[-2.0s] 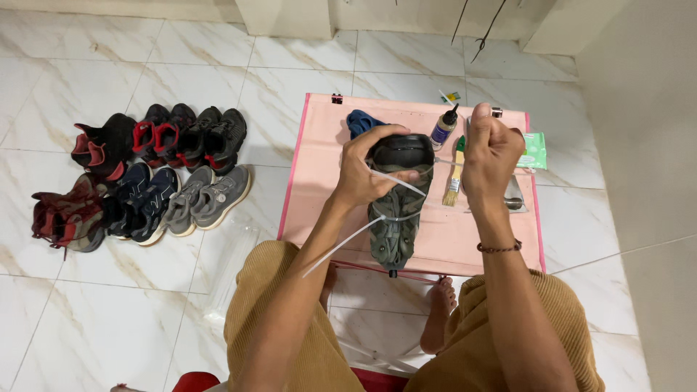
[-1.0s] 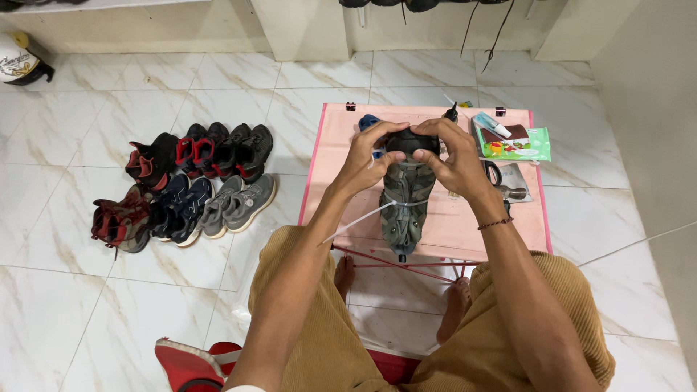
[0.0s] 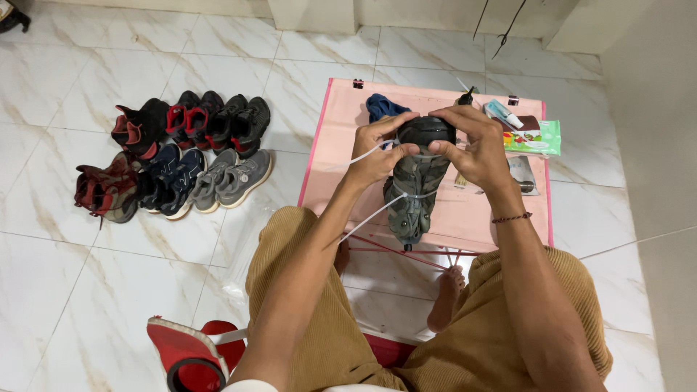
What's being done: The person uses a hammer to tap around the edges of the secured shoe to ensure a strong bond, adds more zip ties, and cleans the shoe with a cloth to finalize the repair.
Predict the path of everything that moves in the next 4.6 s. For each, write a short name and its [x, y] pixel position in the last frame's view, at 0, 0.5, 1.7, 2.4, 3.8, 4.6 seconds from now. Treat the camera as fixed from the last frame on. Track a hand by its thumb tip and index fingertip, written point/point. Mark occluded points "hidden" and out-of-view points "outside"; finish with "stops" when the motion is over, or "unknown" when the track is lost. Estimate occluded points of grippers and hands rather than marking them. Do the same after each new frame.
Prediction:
camouflage shoe with black toe cap: [416, 182] [415, 182] [418, 179] [419, 180] [401, 166] [402, 165]
white zip tie: [467, 91] [467, 91] [467, 91] [467, 91] [473, 102] [489, 77]
left hand: [422, 146]/[417, 112] [424, 148]/[419, 113] [430, 143]/[421, 112] [441, 150]/[441, 117] [413, 140]/[409, 109] [418, 143]/[411, 112]
right hand: [425, 143]/[432, 113] [424, 146]/[431, 115] [432, 148]/[436, 111] [429, 147]/[436, 113] [488, 117]/[484, 114] [492, 83]/[493, 85]

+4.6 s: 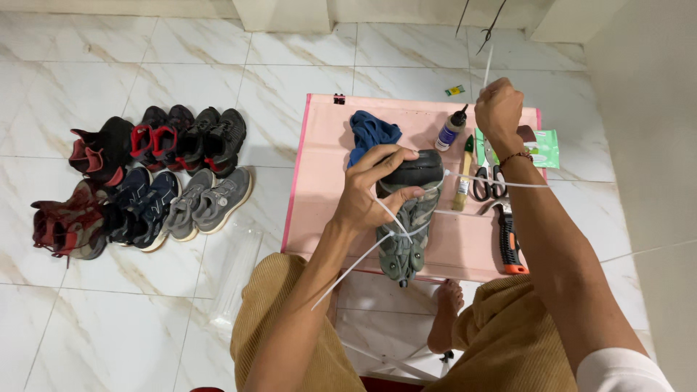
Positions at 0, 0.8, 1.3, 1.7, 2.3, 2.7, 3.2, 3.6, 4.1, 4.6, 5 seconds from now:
camouflage shoe with black toe cap: [408, 215] [418, 224] [419, 215] [417, 219] [419, 218] [419, 217] [409, 210] [413, 213] [417, 216] [413, 216] [420, 218]
white zip tie: [485, 85] [654, 95] [545, 149] [498, 260] [472, 235] [485, 206] [483, 203] [483, 205] [545, 195] [646, 147] [504, 142]
left hand: [425, 187]/[416, 154] [437, 190]/[429, 156] [429, 178]/[419, 146] [430, 180]/[420, 146] [432, 178]/[421, 141] [433, 179]/[423, 144] [415, 169]/[406, 133] [422, 175]/[413, 140] [430, 182]/[409, 125] [426, 185]/[387, 115] [439, 191]/[396, 118]
right hand: [489, 92]/[489, 93] [650, 86]/[639, 88] [537, 147]/[533, 147] [483, 206]/[469, 204] [458, 224]/[448, 222] [481, 211]/[474, 203] [480, 212]/[470, 199] [479, 211]/[472, 198] [542, 160]/[520, 154] outside/[678, 125] [504, 129]/[495, 131]

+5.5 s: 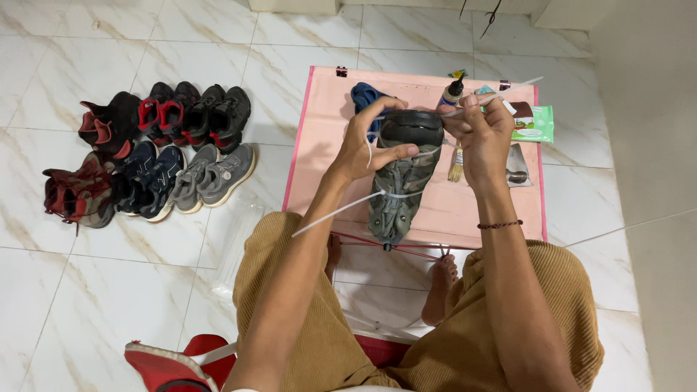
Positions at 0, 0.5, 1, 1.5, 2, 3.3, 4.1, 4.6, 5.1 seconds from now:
white zip tie: [463, 107] [446, 113] [434, 119] [432, 126] [433, 128] [399, 103] stops
left hand: [418, 152]/[406, 111] [418, 145]/[396, 110] [400, 145]/[385, 112] [400, 146]/[386, 114] [402, 146]/[388, 115] [322, 66]/[387, 109] [374, 130]/[381, 119] [371, 141]/[383, 129] [374, 161]/[384, 132]
right hand: [471, 95]/[466, 99] [451, 115]/[444, 103] [451, 138]/[433, 120] [417, 153]/[420, 145] [414, 149]/[418, 147] [420, 138]/[424, 139] [412, 140]/[420, 142] [420, 140]/[427, 142] [417, 149]/[422, 151]

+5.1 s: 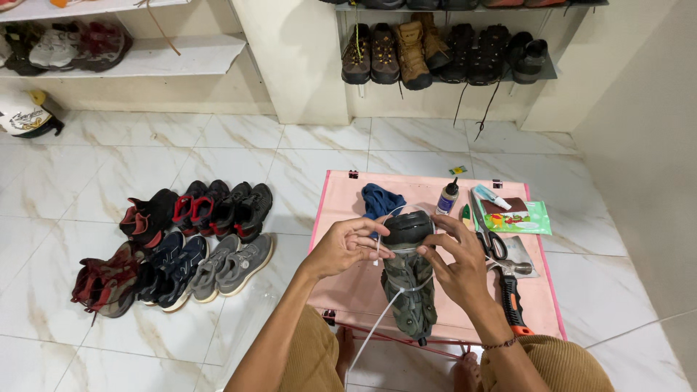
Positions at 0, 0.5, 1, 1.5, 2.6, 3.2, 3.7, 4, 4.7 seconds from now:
white zip tie: [403, 206] [401, 204] [404, 205] [401, 203] [404, 202] [389, 223] [398, 244] stops
left hand: [381, 256]/[389, 230] [391, 255]/[386, 225] [392, 253]/[390, 235] [393, 250]/[383, 230] [401, 243]/[390, 204] [404, 241]/[395, 207] [396, 238]/[391, 205] [396, 236]/[395, 206] [393, 237]/[398, 208]
right hand: [419, 245]/[424, 246] [417, 246]/[424, 247] [416, 245]/[421, 247] [416, 245]/[422, 246] [415, 240]/[419, 242] [409, 239]/[415, 240] [416, 239]/[421, 223] [422, 234]/[430, 210] [408, 245]/[427, 203]

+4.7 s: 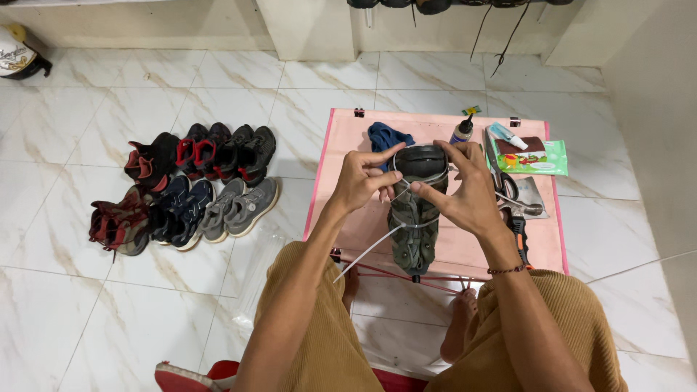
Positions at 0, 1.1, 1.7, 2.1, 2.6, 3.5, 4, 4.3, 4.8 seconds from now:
white zip tie: [405, 183] [396, 182] [393, 179] [394, 178] [396, 179] [405, 196] [403, 197] [399, 201] [404, 198]
left hand: [398, 177]/[405, 146] [389, 165]/[407, 149] [403, 189]/[404, 198] [400, 195]/[406, 202] [407, 188]/[405, 202] [402, 179]/[404, 153] [399, 183]/[400, 155] [394, 188]/[393, 161] [409, 196]/[394, 153]
right hand: [414, 185]/[436, 140] [405, 180]/[434, 143] [408, 182]/[439, 146] [406, 180]/[433, 148] [409, 177]/[436, 147] [450, 168]/[437, 149] [447, 166]/[438, 151] [441, 164]/[436, 156] [451, 161]/[440, 157]

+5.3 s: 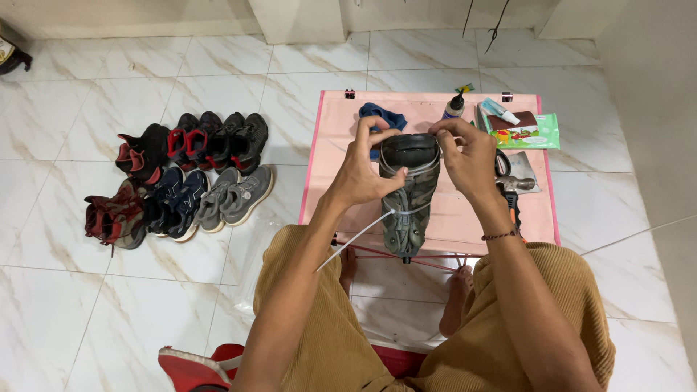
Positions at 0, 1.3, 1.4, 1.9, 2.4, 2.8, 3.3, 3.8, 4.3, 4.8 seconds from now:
white zip tie: [401, 174] [411, 182] [414, 183] [407, 187] [409, 185] [408, 179] [404, 180] [405, 178] [411, 178] [420, 180]
left hand: [404, 170]/[386, 124] [419, 168]/[395, 119] [418, 168]/[397, 118] [417, 172]/[395, 123] [419, 174]/[394, 129] [417, 169]/[390, 129] [397, 180]/[396, 131] [402, 183]/[401, 135] [405, 181]/[404, 130] [413, 183]/[404, 129]
right hand: [444, 130]/[431, 127] [399, 186]/[393, 187] [399, 186]/[397, 188] [397, 187]/[400, 192] [408, 187]/[408, 187] [405, 181]/[405, 183] [406, 183]/[402, 187] [406, 187]/[402, 187] [409, 179]/[400, 187] [418, 191]/[416, 204]

